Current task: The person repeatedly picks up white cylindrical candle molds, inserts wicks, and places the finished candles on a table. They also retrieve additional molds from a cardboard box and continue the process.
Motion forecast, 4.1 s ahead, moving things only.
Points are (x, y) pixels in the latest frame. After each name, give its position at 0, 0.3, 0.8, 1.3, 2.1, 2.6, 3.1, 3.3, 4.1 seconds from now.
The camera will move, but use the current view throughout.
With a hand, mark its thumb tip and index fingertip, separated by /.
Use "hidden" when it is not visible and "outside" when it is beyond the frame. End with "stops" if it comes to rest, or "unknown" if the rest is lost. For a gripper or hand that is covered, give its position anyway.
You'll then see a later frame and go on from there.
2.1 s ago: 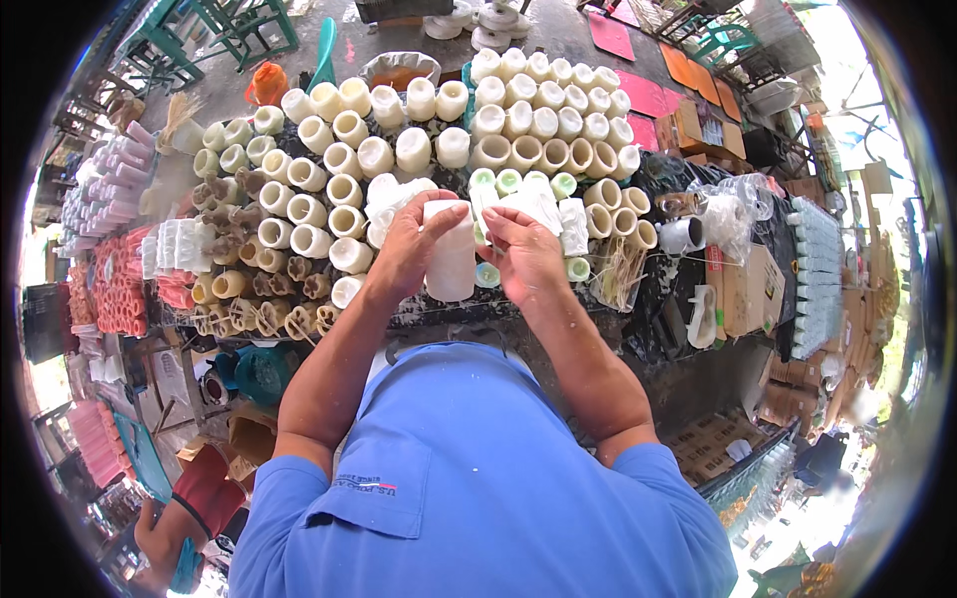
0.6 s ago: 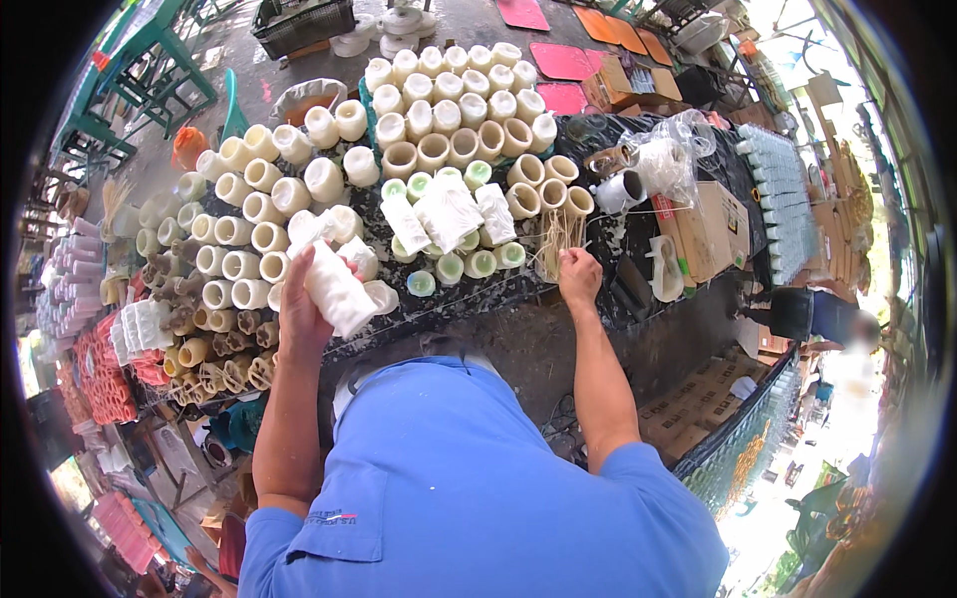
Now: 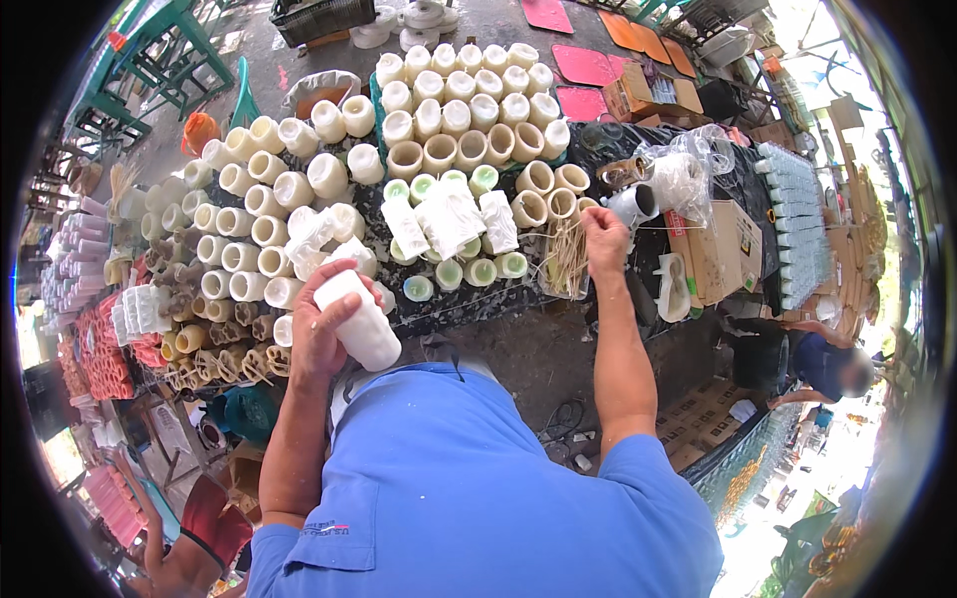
white cylindrical candle mold: (357, 318) (438, 300) (418, 306) (335, 320) (304, 314) (310, 314) (319, 319) (319, 321) (304, 324)
thin candle wick: (622, 224) (650, 224) (470, 221) (397, 242) (382, 349) (375, 381) (385, 359) (372, 358) (279, 268)
left hand: (358, 297)/(358, 260) (461, 333)/(459, 280) (442, 336)/(440, 282) (361, 343)/(353, 287) (330, 322)/(293, 244) (341, 325)/(304, 247) (348, 331)/(308, 256) (350, 332)/(310, 256) (312, 297)/(274, 292)
right hand: (582, 211)/(582, 211) (604, 206)/(603, 205) (480, 205)/(474, 210) (359, 271)/(355, 261) (314, 314)/(309, 297) (319, 320)/(304, 309) (325, 324)/(320, 313) (321, 331)/(320, 321) (345, 302)/(359, 270)

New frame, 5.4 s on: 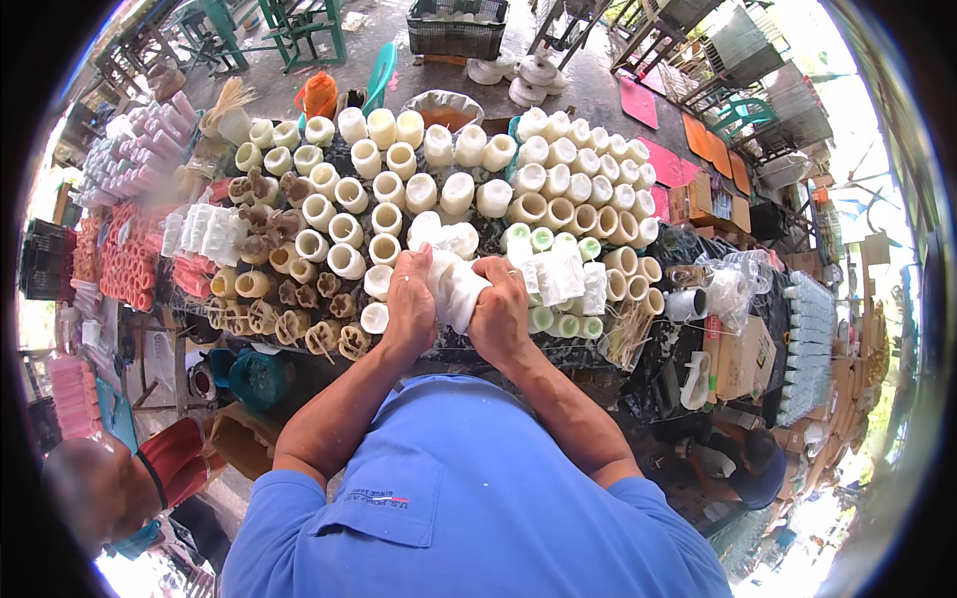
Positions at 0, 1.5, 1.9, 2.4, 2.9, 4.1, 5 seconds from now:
white cylindrical candle mold: (455, 290) (434, 286) (367, 261) (322, 147) (333, 157) stops
white cylindrical candle mold: (351, 126) (351, 126) (351, 126) (351, 126) (351, 126) (379, 154) (469, 318)
left hand: (419, 247)/(434, 255) (392, 259)/(404, 256) (337, 244)/(350, 243) (303, 205)/(314, 199) (304, 276)/(312, 271) (303, 280)/(307, 275) (469, 327)/(450, 303)
right hand: (457, 294)/(469, 278) (475, 315)/(474, 316) (357, 293)/(390, 225) (334, 170)/(339, 135) (344, 161)/(347, 147) (383, 163)/(399, 130) (478, 315)/(477, 304)

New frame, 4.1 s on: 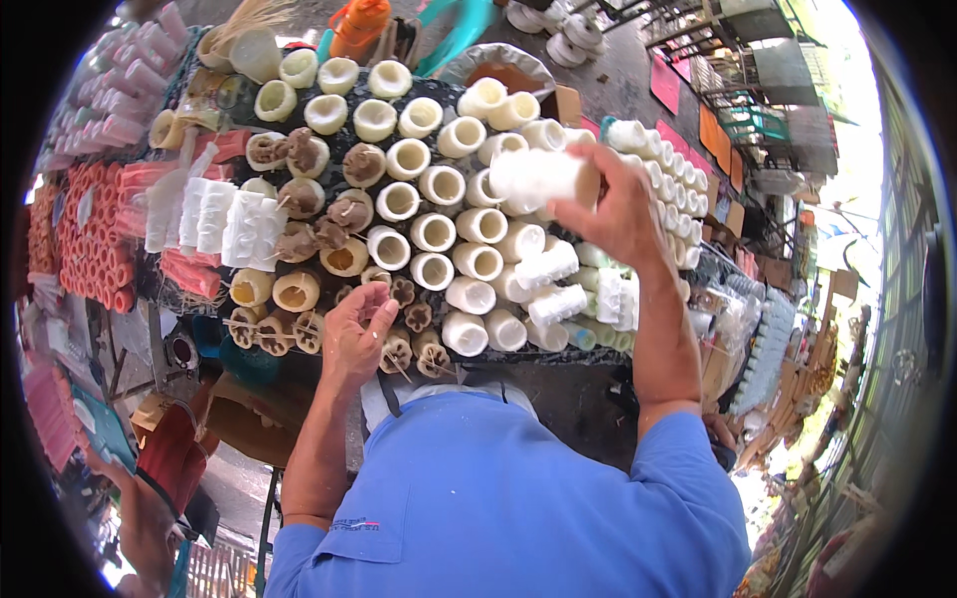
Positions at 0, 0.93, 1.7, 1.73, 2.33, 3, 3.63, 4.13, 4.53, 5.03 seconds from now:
white cylindrical candle mold: (541, 179) (556, 338) (561, 345) (563, 340) (547, 335) (540, 332) (548, 341) (549, 344) (555, 343) (576, 350)
left hand: (391, 304)/(386, 289) (560, 350)/(534, 317) (560, 345)/(554, 337) (562, 345)/(555, 337) (532, 328)/(520, 333) (528, 324)/(533, 317) (540, 352)/(533, 327) (531, 334)/(527, 336) (546, 344)/(543, 331) (569, 356)/(562, 333)
right hand: (556, 203)/(571, 156) (571, 341)/(562, 323) (579, 332)/(567, 331) (579, 332)/(568, 332) (567, 322)/(560, 333) (562, 323)/(553, 327) (572, 328)/(556, 324) (572, 328)/(566, 334) (572, 332)/(553, 326) (601, 345)/(588, 343)

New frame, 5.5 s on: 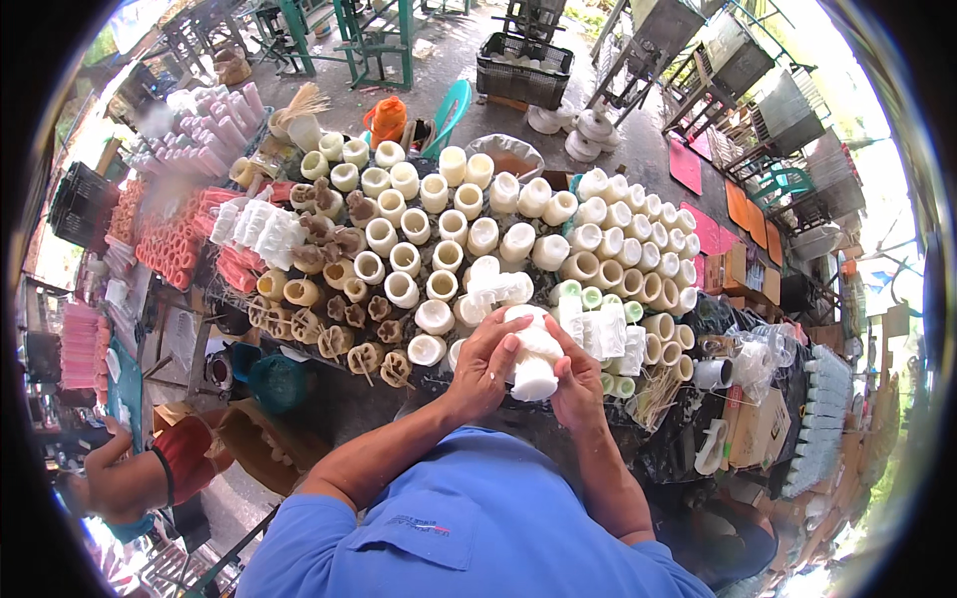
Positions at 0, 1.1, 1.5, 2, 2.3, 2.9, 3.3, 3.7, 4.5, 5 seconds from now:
white cylindrical candle mold: (531, 339) (513, 338) (512, 333) (537, 336) (539, 344) (543, 342) (551, 328) (529, 330) (532, 332) (525, 310)
white molded candle: (534, 375) (498, 381) (499, 376) (529, 377) (519, 391) (537, 382) (538, 377) (513, 380) (517, 386) (541, 361)
left hand: (515, 339)/(530, 321) (474, 326)/(505, 306) (476, 292)/(497, 306) (503, 302)/(525, 301) (509, 322)/(537, 312) (526, 286)/(533, 313) (519, 309)/(547, 308) (504, 255)/(522, 307) (536, 287)/(539, 330) (546, 281)/(511, 297)
right hand: (571, 363)/(547, 324) (547, 369)/(544, 325) (559, 343)/(539, 330) (574, 362)/(559, 319) (574, 368)/(562, 342) (578, 366)/(559, 336) (578, 348)/(580, 323) (562, 364)/(559, 323) (563, 328)/(539, 319) (525, 377)/(510, 340)

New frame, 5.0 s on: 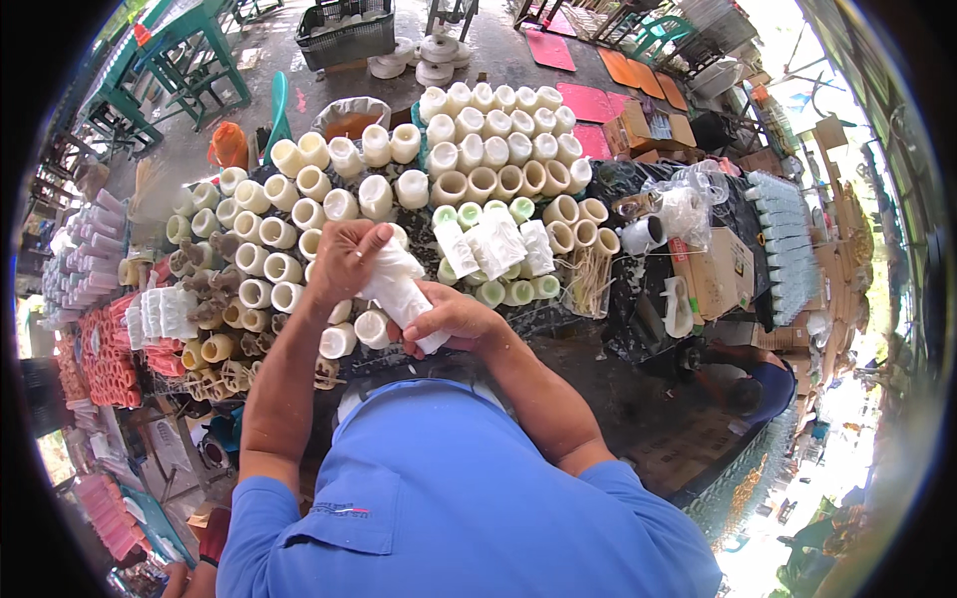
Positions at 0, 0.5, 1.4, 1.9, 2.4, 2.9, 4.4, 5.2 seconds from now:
white cylindrical candle mold: (384, 265) (356, 256) (428, 302) (453, 286) (388, 245) (416, 295) (374, 266) (435, 312)
white molded candle: (413, 311) (536, 231) (533, 241) stops
thin candle wick: hidden hidden hidden hidden hidden hidden (585, 267) (661, 253)
left hand: (389, 227)/(368, 258) (316, 210)/(349, 231) (411, 253)/(415, 283) (445, 321)/(437, 282) (398, 275)/(388, 262) (415, 321)/(403, 314) (401, 271)/(370, 231) (460, 326)/(445, 298)
right hand: (407, 333)/(385, 301) (525, 242)/(552, 219) (427, 311)/(428, 278) (460, 280)/(464, 260) (416, 358)/(418, 297) (438, 310)/(435, 285) (568, 257)/(568, 249) (642, 232)/(642, 231)

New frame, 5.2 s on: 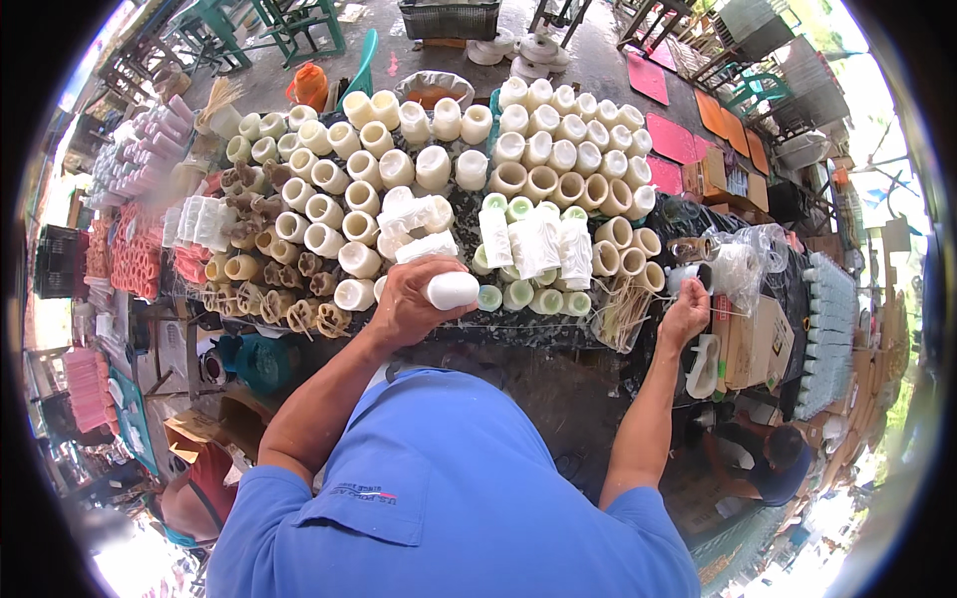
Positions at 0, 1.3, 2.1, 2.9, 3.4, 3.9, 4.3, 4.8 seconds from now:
white cylindrical candle mold: (452, 290) (421, 287) (416, 292) (426, 297) (421, 286) (393, 264) (413, 285) (422, 284)
thin candle wick: (703, 303) (435, 290) (421, 295) (431, 294) hidden hidden hidden hidden
left hand: (472, 312)/(465, 279) (427, 298)/(421, 270) (432, 305)/(419, 264) (439, 310)/(428, 269) (447, 303)/(426, 260) (371, 224)/(410, 223) (382, 239)/(408, 243) (396, 251)/(425, 258)
right hand: (690, 276)/(690, 275) (441, 304)/(438, 292) (428, 305)/(425, 296) (440, 304)/(440, 305) (450, 289)/(446, 271) (403, 290)/(397, 277) (407, 295)/(410, 279) (411, 298)/(412, 281)

